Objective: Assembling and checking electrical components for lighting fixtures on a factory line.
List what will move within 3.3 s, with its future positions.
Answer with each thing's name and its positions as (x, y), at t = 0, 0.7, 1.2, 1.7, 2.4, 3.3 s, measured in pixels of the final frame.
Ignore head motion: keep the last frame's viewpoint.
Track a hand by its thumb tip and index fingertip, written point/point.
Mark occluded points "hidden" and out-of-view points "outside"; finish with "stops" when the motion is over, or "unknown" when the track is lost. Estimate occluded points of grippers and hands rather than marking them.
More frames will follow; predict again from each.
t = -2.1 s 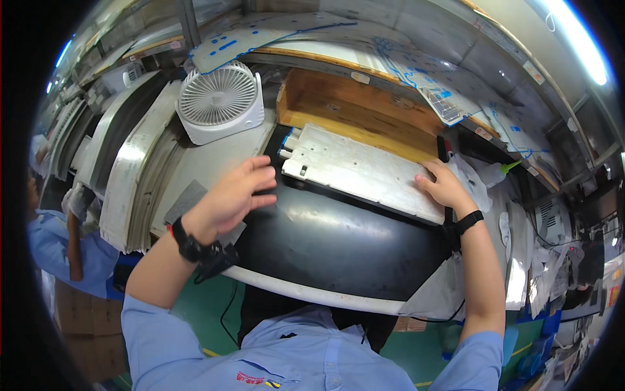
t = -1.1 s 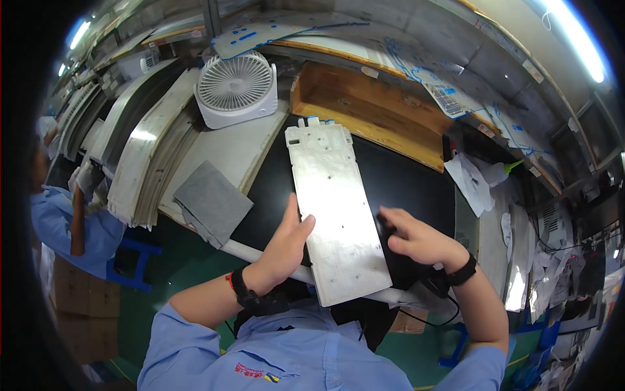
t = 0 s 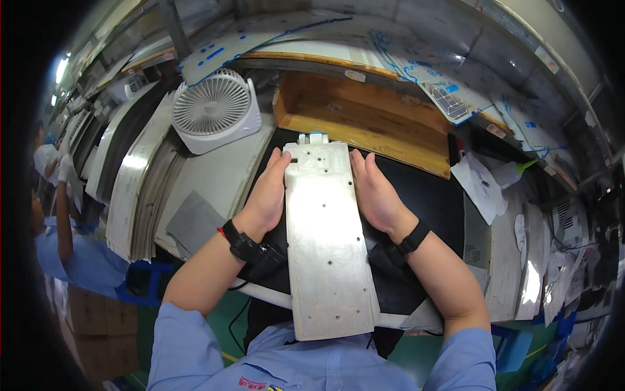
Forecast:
gray sandpaper sheets: (435, 308) (435, 308) (435, 308) (446, 299) (440, 294) (447, 306)
left hand: (281, 151)/(301, 152) (298, 307)/(319, 312) (311, 330)/(322, 323) outside (128, 381)/(131, 390) unknown
right hand: (371, 148)/(336, 148) (395, 259)/(377, 243) (417, 275)/(412, 247) (451, 296)/(466, 284) (487, 272)/(484, 250) unknown

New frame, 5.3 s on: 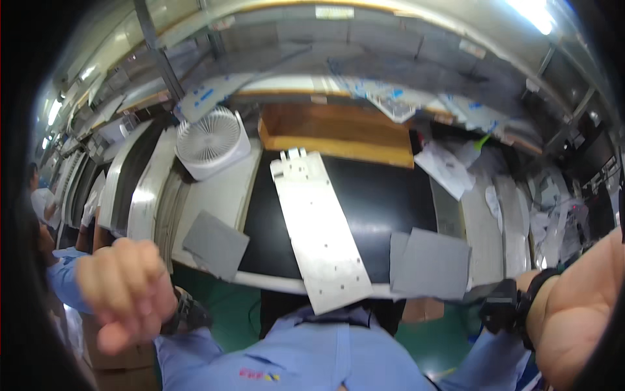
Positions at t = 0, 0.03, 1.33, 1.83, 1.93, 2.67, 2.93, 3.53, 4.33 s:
long silver metal plate: (317, 230) (317, 230) (326, 231) (342, 220) (350, 211) (341, 199) stops
clear patterned plastic template: hidden hidden hidden hidden hidden hidden (501, 53) (487, 43) (381, 171)
left hand: (120, 344)/(114, 315) (133, 353)/(124, 316) (291, 308)/(280, 282) (284, 316)/(287, 303) (283, 319)/(290, 311) (238, 224)/(242, 243) (260, 218)/(261, 241) (273, 211)/(274, 231) (287, 228)/(319, 197)
right hand: (575, 326)/(619, 228) (574, 328)/(618, 222) (364, 289)/(340, 292) (402, 264)/(396, 262) (422, 241)/(415, 246) (475, 173)/(478, 156) (509, 87)/(522, 58) (516, 63)/(513, 51) (342, 232)/(328, 212)

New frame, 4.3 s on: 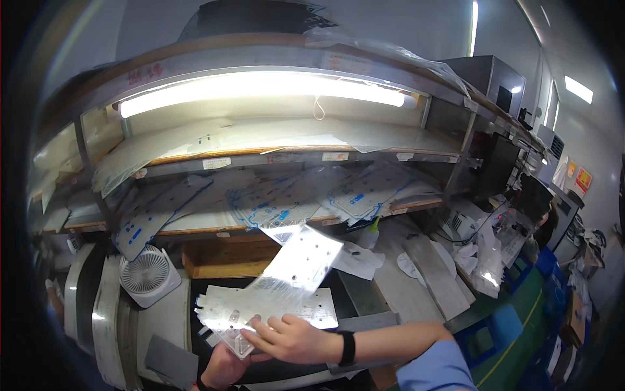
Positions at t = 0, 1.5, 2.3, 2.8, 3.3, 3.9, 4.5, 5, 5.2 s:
clear patterned plastic template: (280, 288) (278, 321) stops
left hand: (219, 347)/(237, 319) (222, 340)/(225, 330) (219, 340)/(224, 331) (218, 339)/(226, 331) (222, 340)/(228, 330) (223, 340)/(224, 328) (216, 341)/(211, 328) stops
right hand: (263, 342)/(246, 330) (354, 294)/(348, 288) (350, 294)/(347, 285) (350, 295)/(347, 285) (352, 293)/(349, 285) (351, 294)/(348, 285) (348, 300)/(342, 290) stops

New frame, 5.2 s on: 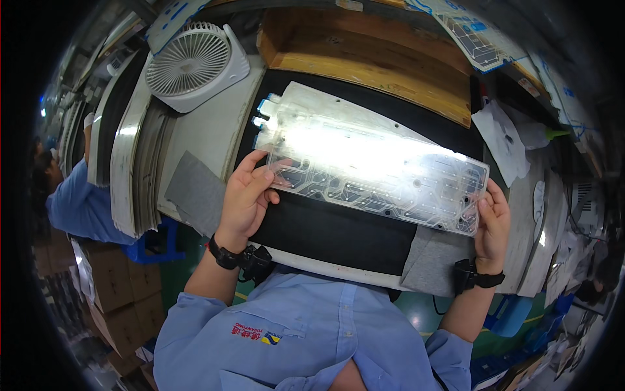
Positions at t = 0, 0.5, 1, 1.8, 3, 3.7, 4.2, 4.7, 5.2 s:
clear patterned plastic template: (377, 178) (380, 177) (380, 176) (427, 130) (408, 103) (398, 104) (403, 91) (396, 133) (382, 134)
left hand: (267, 171)/(269, 149) (270, 172)/(270, 149) (268, 172)/(270, 148) (291, 111)/(305, 90) (309, 100)/(323, 91) (273, 76)/(313, 85) (273, 69)/(301, 73) (253, 67)/(265, 64) (258, 67)/(267, 64)
right hand: (482, 200)/(481, 178) (485, 201)/(483, 177) (483, 200)/(482, 178) (527, 199)/(533, 177) (508, 162)/(513, 147) (505, 158)/(508, 140) (511, 160)/(514, 144) (490, 162)/(491, 149) (485, 165)/(483, 152)

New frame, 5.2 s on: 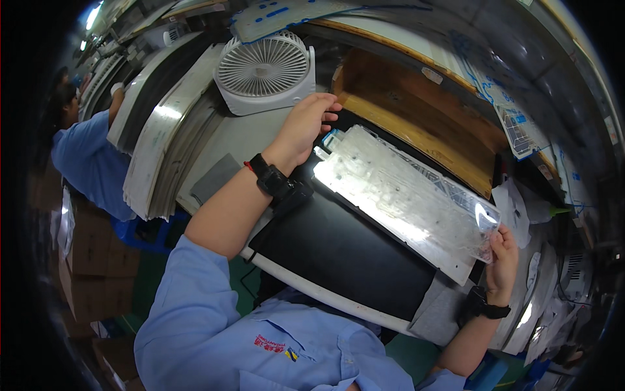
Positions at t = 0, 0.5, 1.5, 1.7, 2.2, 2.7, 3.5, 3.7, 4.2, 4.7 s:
clear patterned plastic template: (415, 193) (409, 192) (406, 199) (405, 201) (412, 211) stops
thin stack of clear patterned templates: hidden hidden hidden hidden hidden outside (506, 4) (504, 3) outside hidden
left hand: (327, 99)/(334, 99) (331, 101)/(340, 105) (334, 104)/(343, 107) (332, 110)/(340, 111) (336, 111)/(341, 112) (337, 114)/(342, 116) (333, 100)/(341, 100) (327, 80)/(350, 81) outside/(463, 2) unknown
right hand: (496, 234)/(495, 223) (485, 242)/(495, 216) (485, 240)/(490, 228) (478, 237)/(480, 229) (548, 195)/(560, 172) (557, 59)/(568, 40) unknown

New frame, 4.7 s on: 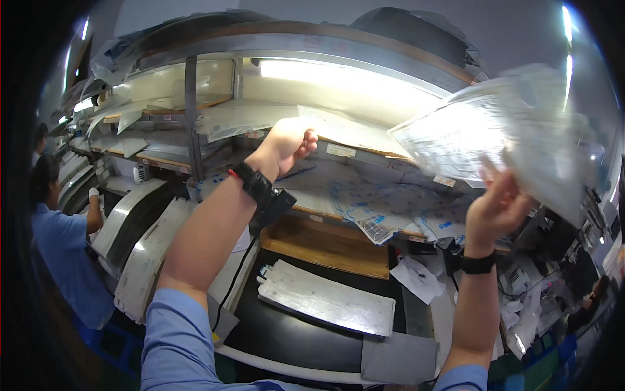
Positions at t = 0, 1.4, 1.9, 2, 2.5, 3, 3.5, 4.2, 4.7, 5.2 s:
thin stack of clear patterned templates: (493, 137) (335, 283) (335, 283) (335, 283) (335, 283) (336, 284) (336, 282) (338, 278) (340, 271) (366, 249)
clear patterned plastic template: hidden hidden hidden hidden hidden hidden hidden (334, 287) (333, 284) (293, 241)
left hand: (311, 122)/(312, 131) (282, 269)/(287, 260) (282, 266)/(284, 254) (282, 265)/(284, 253) (280, 265)/(282, 253) (280, 266)/(282, 253) (281, 265)/(282, 253) (281, 267)/(280, 246) (280, 262)/(277, 241) (249, 236)/(245, 225)
right hand: (493, 170)/(502, 163) (398, 295)/(402, 285) (407, 287)/(405, 283) (407, 287)/(405, 283) (408, 286)/(407, 283) (408, 286)/(407, 283) (410, 286)/(409, 285) (411, 284)/(409, 281) (413, 283)/(410, 282) (428, 275)/(426, 274)

